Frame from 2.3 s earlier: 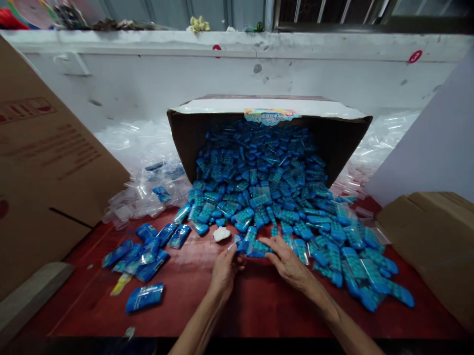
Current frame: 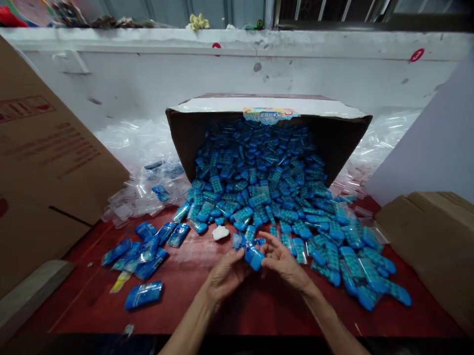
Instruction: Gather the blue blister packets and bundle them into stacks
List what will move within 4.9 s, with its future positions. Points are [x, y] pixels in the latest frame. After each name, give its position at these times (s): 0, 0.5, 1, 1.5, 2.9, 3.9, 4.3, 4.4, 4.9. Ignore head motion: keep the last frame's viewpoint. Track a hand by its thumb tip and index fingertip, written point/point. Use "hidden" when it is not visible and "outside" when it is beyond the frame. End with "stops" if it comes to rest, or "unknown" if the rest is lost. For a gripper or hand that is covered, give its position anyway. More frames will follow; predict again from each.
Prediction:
blue blister packet: [253, 257] [257, 262] [255, 262] [157, 255] [178, 272] stops
blue plastic sleeve: hidden hidden hidden hidden [256, 246] [258, 249] [252, 252] [253, 253] [250, 257]
left hand: [246, 249]/[252, 245] [254, 258]/[262, 250] [254, 264]/[262, 255] [169, 253]/[187, 242] [251, 248]/[249, 250] [252, 254]/[251, 256] [256, 253]/[258, 254] [254, 253]/[255, 254] [250, 252]/[252, 258]
right hand: [261, 262]/[259, 233] [263, 274]/[258, 231] [261, 269]/[259, 240] [261, 246]/[259, 243] [262, 242]/[263, 245] [266, 244]/[265, 249] [262, 253]/[260, 249] [259, 252]/[257, 244] [253, 251]/[252, 257]

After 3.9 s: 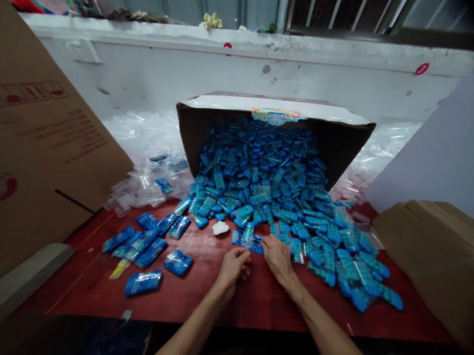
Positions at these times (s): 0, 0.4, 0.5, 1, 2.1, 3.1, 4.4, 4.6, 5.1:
blue plastic sleeve: [256, 247] [252, 248] [252, 249] [249, 252] [250, 249] [246, 245] [245, 249] [243, 250] [246, 255]
left hand: [251, 250]/[249, 252] [256, 249]/[257, 250] [254, 248]/[254, 250] [250, 247]/[250, 254] [252, 245]/[251, 247] [220, 228]/[218, 229] [246, 242]/[245, 252] [244, 243]/[241, 255] [247, 248]/[248, 254]
right hand: [265, 242]/[263, 247] [262, 249]/[259, 246] [259, 248]/[257, 241] [253, 247]/[251, 253] [254, 244]/[252, 250] [252, 239]/[250, 242] [267, 234]/[270, 232] [269, 235]/[271, 229] [253, 251]/[254, 240]

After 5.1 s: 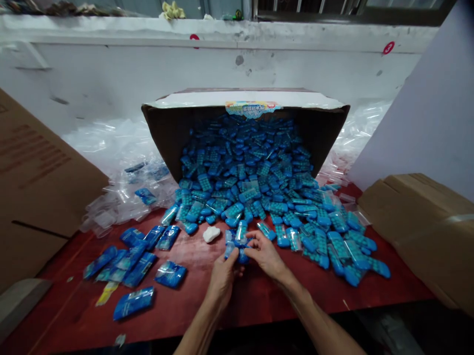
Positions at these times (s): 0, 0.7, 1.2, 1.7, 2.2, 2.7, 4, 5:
blue blister packet: [266, 231] [264, 230] [260, 253] [254, 255] [251, 257] [244, 260] stops
left hand: [239, 249]/[241, 254] [232, 252]/[233, 260] [229, 249]/[230, 257] [229, 251]/[235, 253] [230, 249]/[235, 250] [234, 249]/[237, 248] [243, 252]/[253, 251] [251, 267]/[262, 262]
right hand: [245, 250]/[245, 239] [258, 240]/[260, 228] [264, 259]/[257, 248] [260, 263]/[253, 252] [256, 265]/[251, 253] [252, 268]/[246, 254] [249, 274]/[250, 238] [252, 277]/[248, 248]

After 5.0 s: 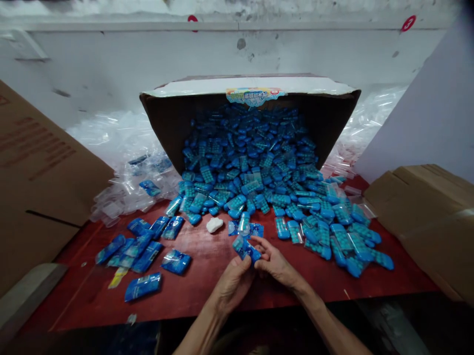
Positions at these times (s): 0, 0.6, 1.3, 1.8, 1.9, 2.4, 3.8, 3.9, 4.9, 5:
blue blister packet: [249, 250] [159, 248] stops
blue plastic sleeve: hidden hidden hidden [253, 235] [247, 237] [246, 237] [237, 243] [236, 243] [231, 241] [230, 241]
left hand: [253, 256]/[264, 252] [185, 252]/[190, 249] [219, 229]/[220, 226] [243, 245]/[243, 242] [250, 245]/[250, 244] [247, 238]/[247, 240] [235, 241]/[235, 245] [234, 242]/[234, 246] [227, 242]/[228, 250] [226, 241]/[227, 250]
right hand: [254, 265]/[250, 238] [235, 233]/[231, 227] [255, 231]/[253, 229] [260, 232]/[258, 236] [257, 237]/[255, 242] [246, 233]/[248, 238] [246, 223]/[240, 225] [245, 222]/[237, 220] [245, 222]/[240, 222] [247, 219]/[244, 221]

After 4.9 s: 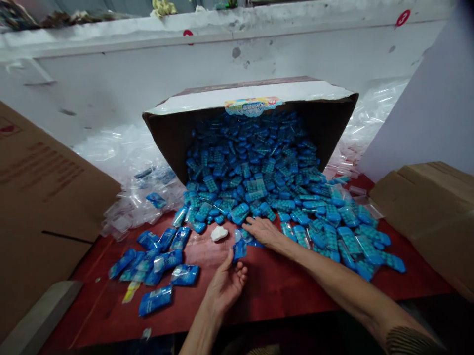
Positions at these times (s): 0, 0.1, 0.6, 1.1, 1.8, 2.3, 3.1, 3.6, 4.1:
blue blister packet: hidden hidden hidden [256, 245] [257, 249] [256, 251] [257, 251] [259, 251] [256, 256]
right hand: [251, 230]/[246, 230] [253, 226]/[250, 229] [257, 230]/[257, 226] [255, 257]/[252, 242] [257, 260]/[255, 246] [259, 262]/[254, 247] [259, 260]/[256, 246] [261, 259]/[257, 244] [260, 266]/[255, 250]

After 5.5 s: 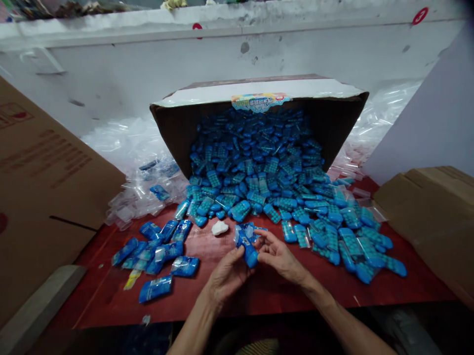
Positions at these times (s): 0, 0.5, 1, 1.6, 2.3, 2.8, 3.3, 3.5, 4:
blue blister packet: [250, 253] [251, 255] [252, 249] [192, 245] [188, 240] stops
blue plastic sleeve: hidden hidden hidden hidden [255, 236] [254, 246] [248, 249] [250, 247] [258, 241]
left hand: [245, 248]/[252, 243] [251, 251]/[257, 247] [253, 253]/[259, 249] [192, 250]/[205, 243] [248, 244]/[249, 248] [252, 236]/[252, 243] [248, 245]/[248, 250] [250, 242]/[250, 247] [257, 236]/[258, 243]
right hand: [258, 256]/[255, 232] [259, 255]/[255, 234] [259, 263]/[254, 238] [262, 242]/[258, 235] [263, 231]/[262, 234] [257, 234]/[255, 234] [258, 231]/[260, 220] [253, 239]/[253, 244] [262, 232]/[264, 245]

